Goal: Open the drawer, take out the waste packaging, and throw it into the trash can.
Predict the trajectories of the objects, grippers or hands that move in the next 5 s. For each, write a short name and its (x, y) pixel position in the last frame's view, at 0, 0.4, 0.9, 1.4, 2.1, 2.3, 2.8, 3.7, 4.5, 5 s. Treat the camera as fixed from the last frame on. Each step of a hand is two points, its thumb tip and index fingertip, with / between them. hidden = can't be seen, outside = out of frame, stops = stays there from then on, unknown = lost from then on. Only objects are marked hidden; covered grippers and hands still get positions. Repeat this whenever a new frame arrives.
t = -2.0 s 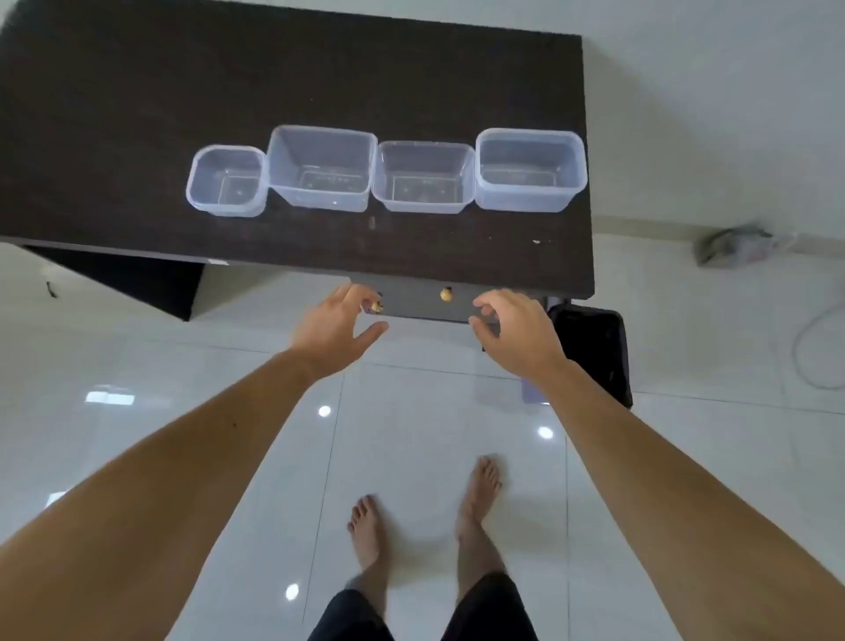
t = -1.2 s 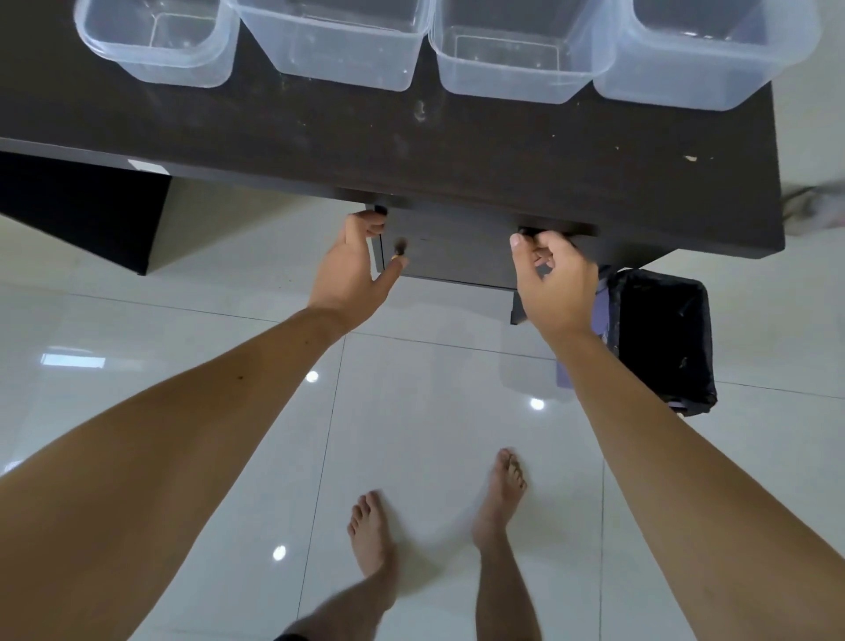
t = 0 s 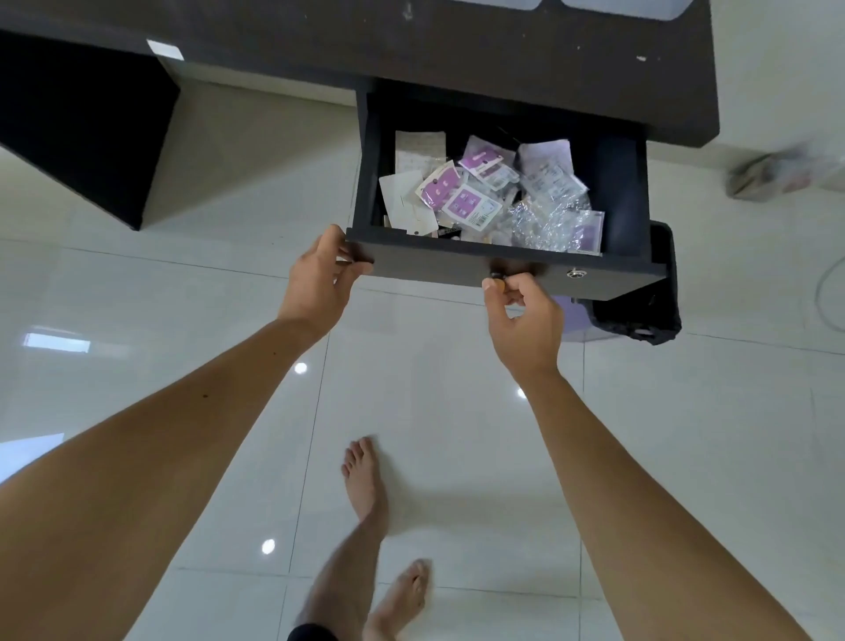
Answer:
black desk drawer: (502, 198) (501, 222) stops
bunch of purple and clear plastic packaging: (459, 196) (459, 196) (459, 196) (459, 196) (463, 238) (462, 234) (454, 212) (456, 241) (454, 219) (459, 228)
left hand: (361, 263)/(349, 257) (355, 299)/(343, 293) (354, 304)/(342, 296) (410, 259)/(389, 193) (460, 257)/(455, 203) (462, 242)/(461, 207) (457, 217)/(465, 197) (461, 237)/(468, 219) (467, 232)/(451, 152) (467, 233)/(465, 189)
right hand: (494, 282)/(498, 299) (491, 319)/(497, 334) (491, 324)/(494, 336) (515, 237)/(531, 222) (496, 205)/(512, 191) (491, 216)/(509, 195) (556, 155)/(549, 145) (507, 210)/(536, 181) (519, 211)/(513, 202) (511, 213)/(507, 204)

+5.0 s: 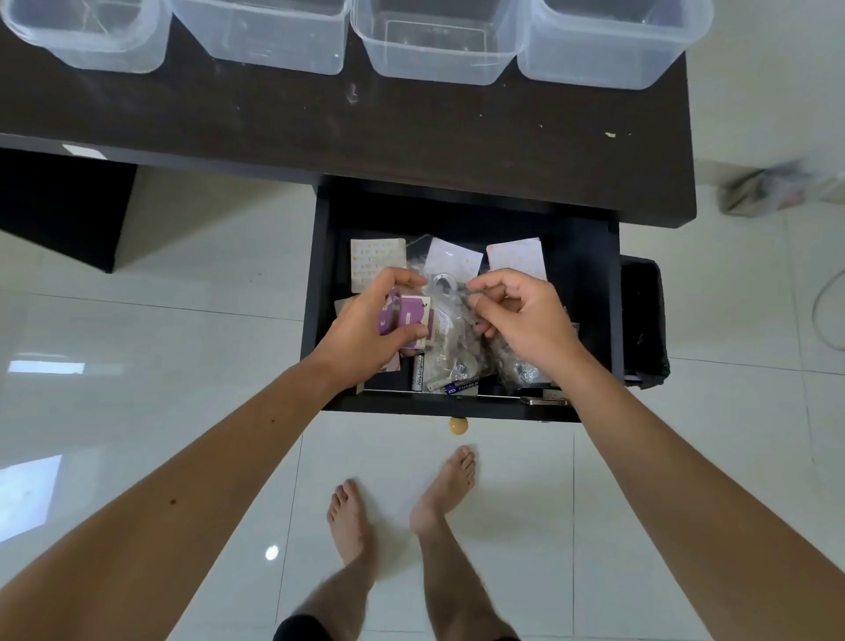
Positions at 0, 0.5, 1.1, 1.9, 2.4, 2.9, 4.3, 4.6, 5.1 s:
bunch of purple and clear plastic packaging: (420, 317) (415, 310) (413, 306) (412, 302) (403, 294) (402, 301) (409, 288) stops
clear plastic bag with white label: hidden hidden hidden (520, 288) (496, 291) (438, 316) (430, 291) stops
left hand: (426, 328)/(422, 281) (420, 313)/(413, 303) (415, 311)/(401, 261) (412, 305)/(396, 290) (409, 298)/(394, 283) (416, 312)/(398, 284) (416, 311)/(401, 275) (417, 308)/(402, 277) (413, 304)/(396, 276)
right hand: (474, 300)/(469, 291) (472, 304)/(469, 293) (492, 303)/(489, 293) (498, 303)/(505, 281) (495, 255)/(502, 248) (445, 305)/(462, 284) (455, 297)/(464, 279) (529, 335)/(507, 317) (504, 326)/(504, 319)

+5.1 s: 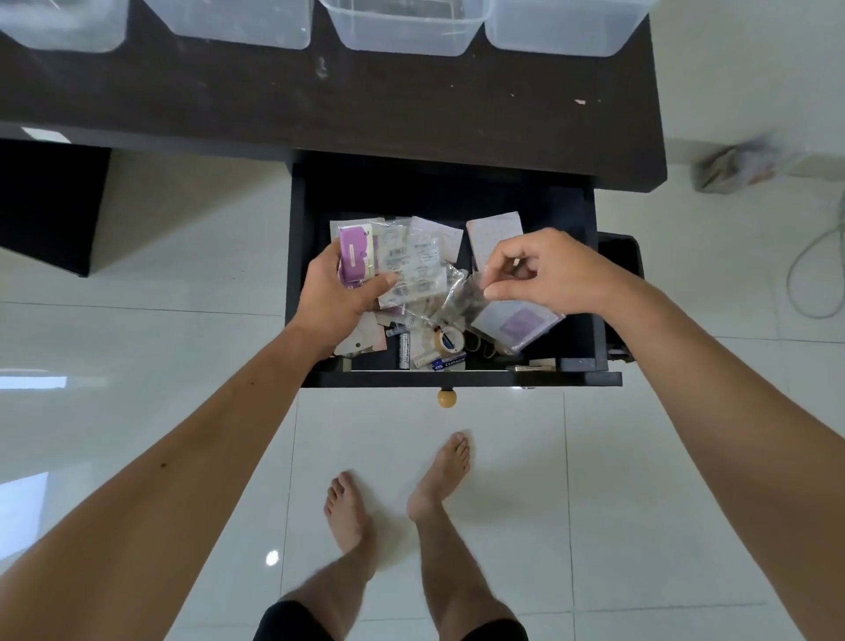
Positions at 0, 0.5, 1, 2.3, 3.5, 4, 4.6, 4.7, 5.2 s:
bunch of purple and clear plastic packaging: (392, 262) (406, 263) (401, 260) (290, 251) (249, 257) (273, 253) (401, 249) (434, 254) (578, 261)
clear plastic bag with purple label: (512, 319) (421, 287) (400, 280) (225, 279) hidden hidden hidden hidden hidden
small purple packet with barcode: hidden hidden hidden (417, 247) (229, 271) (256, 264) (414, 269) hidden hidden
white packaging card: (364, 338) (364, 338) (364, 338) (364, 338) (358, 312) (378, 294) (469, 255) (491, 263) (633, 273)
left hand: (396, 280)/(378, 254) (393, 261)/(385, 246) (397, 291)/(373, 251) (262, 282)/(240, 253) (221, 291)/(206, 262) (242, 281)/(224, 252) (403, 282)/(383, 242) (454, 288)/(435, 246) (672, 287)/(657, 250)
right hand: (487, 296)/(486, 289) (428, 250)/(437, 246) (420, 247)/(428, 240) (438, 248)/(443, 244) (355, 314)/(372, 308) (378, 289)/(385, 289) (488, 261)/(490, 254) (511, 271)/(518, 269) (695, 279)/(726, 222)

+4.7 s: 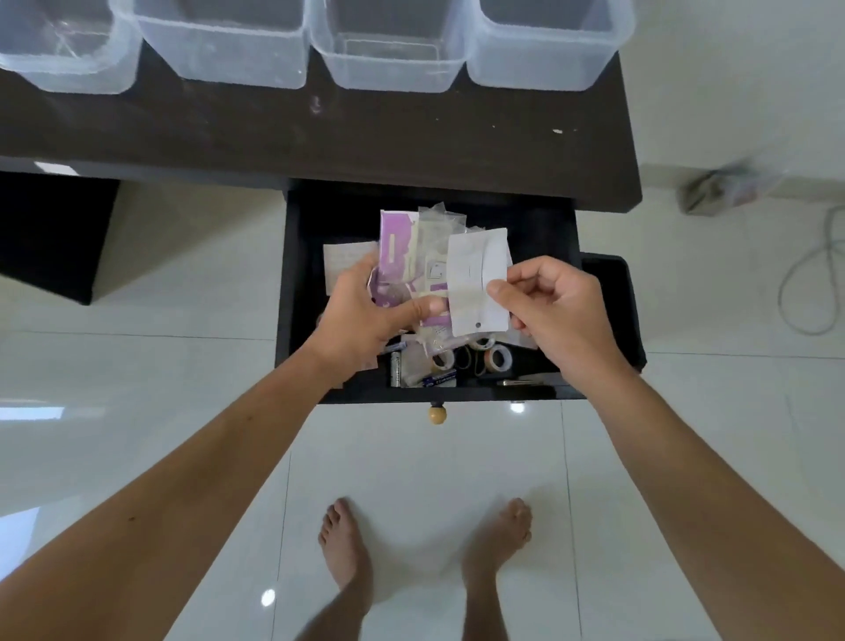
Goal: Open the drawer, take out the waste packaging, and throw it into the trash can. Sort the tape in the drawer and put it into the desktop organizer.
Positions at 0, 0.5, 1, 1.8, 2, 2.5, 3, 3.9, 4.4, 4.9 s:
bunch of purple and clear plastic packaging: (425, 275) (565, 280) (620, 287) (546, 341) (546, 341) (546, 341) hidden hidden hidden hidden
white packaging card: (478, 282) (620, 289) (661, 293) (561, 345) (561, 345) (561, 345) hidden hidden hidden hidden
stack of small tape rolls: (480, 322) (480, 322) (480, 322) (480, 322) (480, 322) (480, 322) (480, 322) (479, 327) (489, 302) (486, 304)
left hand: (438, 304)/(420, 265) (649, 299)/(633, 265) (701, 286)/(681, 261) (606, 321)/(567, 293) (615, 318)/(578, 288) (668, 262)/(647, 228) (444, 276)/(442, 254) (432, 320)/(429, 290) (423, 302)/(422, 267) (420, 304)/(423, 267)
right hand: (493, 286)/(500, 285) (671, 292)/(698, 238) (716, 292)/(716, 283) (624, 311)/(634, 301) (627, 307)/(638, 296) (687, 266)/(702, 248) (511, 306)/(517, 281) (476, 341)/(471, 318) (473, 316)/(478, 297) (473, 326)/(471, 295)

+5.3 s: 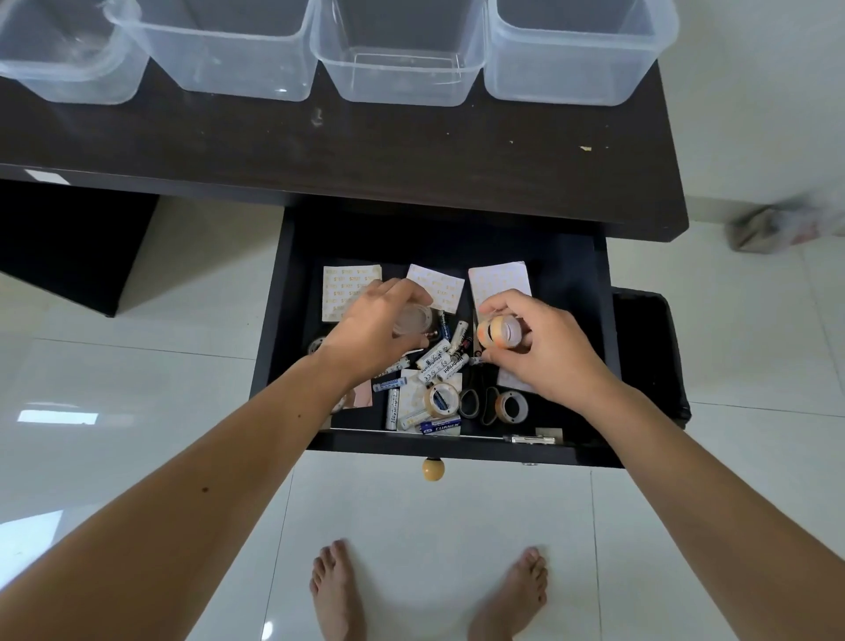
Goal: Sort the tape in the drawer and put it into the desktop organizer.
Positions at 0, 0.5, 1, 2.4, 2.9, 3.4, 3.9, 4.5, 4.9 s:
bunch of small tape rolls: (413, 320) (405, 316) (380, 338) (491, 398) (460, 375) (226, 317) (216, 345) (223, 350) (216, 350)
stack of small tape rolls: (499, 332) (496, 348) (470, 378) (537, 342) (541, 334) (411, 347) (357, 385) (353, 346) (348, 348)
left hand: (426, 339)/(427, 302) (421, 322)/(425, 299) (413, 358)/(407, 345) (511, 418)/(524, 384) (476, 411)/(479, 369) (269, 339)/(263, 306) (249, 366)/(247, 332) (253, 366)/(268, 342) (254, 374)/(257, 346)
right hand: (482, 359)/(480, 319) (461, 365)/(455, 355) (453, 422)/(419, 382) (521, 373)/(515, 343) (518, 358)/(512, 339) (371, 381)/(373, 367) (346, 413)/(312, 384) (337, 365)/(306, 342) (321, 374)/(309, 337)

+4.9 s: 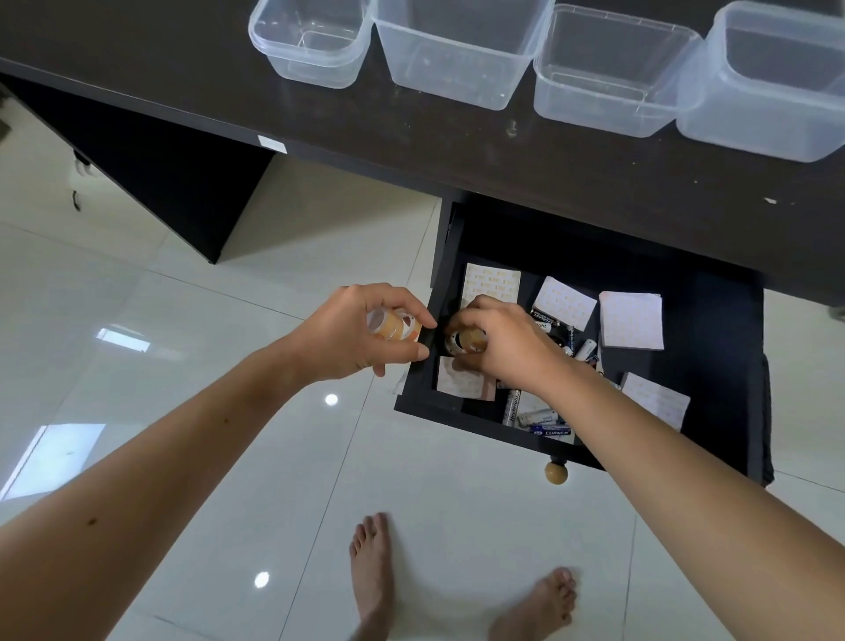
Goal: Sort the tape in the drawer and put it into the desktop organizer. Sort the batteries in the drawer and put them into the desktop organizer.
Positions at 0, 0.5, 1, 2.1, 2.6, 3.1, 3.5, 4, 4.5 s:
bunch of small tape rolls: (392, 324) (382, 322) (323, 220) (300, 33) (300, 33) (300, 33) (300, 33) (300, 33) hidden
stack of small tape rolls: (466, 341) (473, 339) (485, 226) (336, 21) (328, 23) (325, 29) (325, 29) (325, 29) hidden
bunch of small batteries: (554, 338) (554, 338) (554, 338) (554, 338) (554, 338) (554, 338) (554, 338) (557, 370) (555, 367)
left hand: (424, 352)/(433, 328) (414, 349)/(420, 324) (358, 245)/(362, 205) outside outside (418, 123)/(411, 65) (554, 333)/(560, 284) (560, 367)/(564, 330) (556, 375)/(562, 350)
right hand: (452, 362)/(445, 325) (462, 348)/(453, 323) (447, 237)/(435, 186) outside outside (487, 131)/(482, 60) (626, 344)/(623, 304) (584, 389)/(578, 366) (575, 378)/(579, 367)

